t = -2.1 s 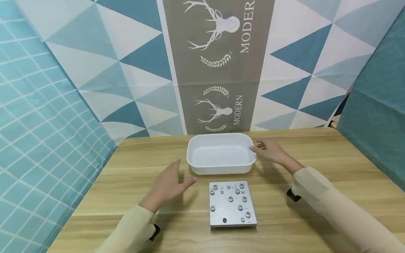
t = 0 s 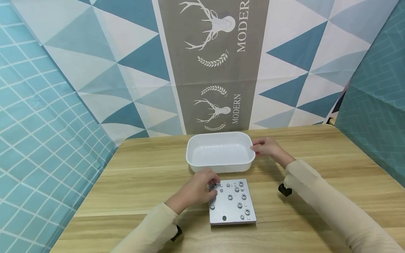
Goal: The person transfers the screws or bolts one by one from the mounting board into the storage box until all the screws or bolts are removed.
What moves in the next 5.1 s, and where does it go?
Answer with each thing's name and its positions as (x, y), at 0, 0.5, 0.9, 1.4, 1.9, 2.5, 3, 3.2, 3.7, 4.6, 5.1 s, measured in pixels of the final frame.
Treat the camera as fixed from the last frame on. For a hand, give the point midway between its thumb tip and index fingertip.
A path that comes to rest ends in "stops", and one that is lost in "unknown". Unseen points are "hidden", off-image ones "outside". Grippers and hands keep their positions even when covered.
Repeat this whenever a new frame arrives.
silver socket-head bolt: (215, 186) (214, 185) (214, 184) (215, 185) (215, 185) (214, 184) (214, 183) (214, 181) (213, 172) hidden hidden
left hand: (215, 189) (214, 188) (214, 187) (214, 188) (214, 188) (214, 187) (213, 185) (213, 182) (210, 173) (203, 152) (205, 145)

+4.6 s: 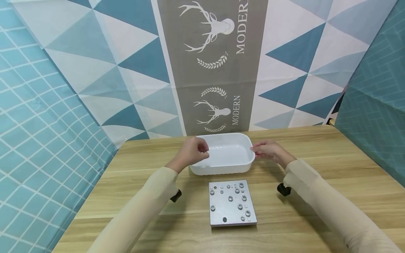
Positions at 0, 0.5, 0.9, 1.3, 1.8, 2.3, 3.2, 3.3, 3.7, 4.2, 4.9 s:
silver socket-head bolt: hidden hidden hidden (212, 138) (213, 138) (216, 139) (216, 149) (216, 149) (210, 148) stops
left hand: (203, 154) (205, 146) (205, 140) (210, 135) (211, 135) (213, 136) (214, 146) (214, 147) (216, 143) (214, 148) (218, 170)

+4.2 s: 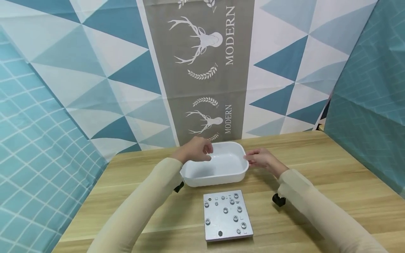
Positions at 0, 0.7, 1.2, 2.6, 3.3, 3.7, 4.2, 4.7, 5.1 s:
left hand: (207, 157) (212, 180) (218, 193) (215, 206) stops

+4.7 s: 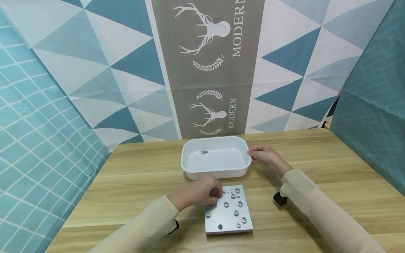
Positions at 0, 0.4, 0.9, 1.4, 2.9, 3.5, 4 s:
small thin silver screw: (218, 197) (218, 198) (218, 197) (218, 196) (214, 190) (210, 184) (208, 169)
left hand: (215, 201) (216, 201) (217, 201) (216, 200) (209, 188) (205, 180) (203, 168)

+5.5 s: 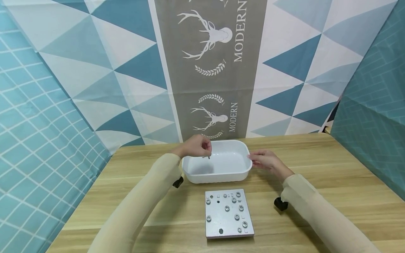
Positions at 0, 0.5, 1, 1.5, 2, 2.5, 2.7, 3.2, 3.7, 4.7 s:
left hand: (205, 155) (205, 149) (206, 147) (207, 146) (207, 149) (210, 150) (210, 151) (212, 155) (213, 161) (225, 192)

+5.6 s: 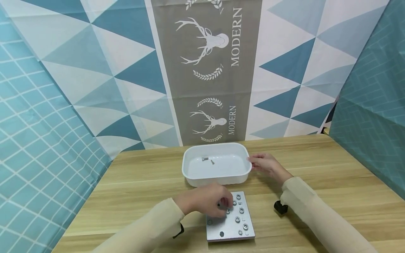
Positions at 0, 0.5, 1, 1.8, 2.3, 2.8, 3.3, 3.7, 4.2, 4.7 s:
long silver socket-head bolt: (228, 211) (227, 210) (227, 210) (227, 211) (227, 210) (226, 208) (226, 205) (225, 199) (216, 191) (212, 185)
left hand: (224, 214) (224, 214) (225, 214) (224, 214) (223, 212) (222, 209) (222, 203) (220, 198) (210, 191) (206, 184)

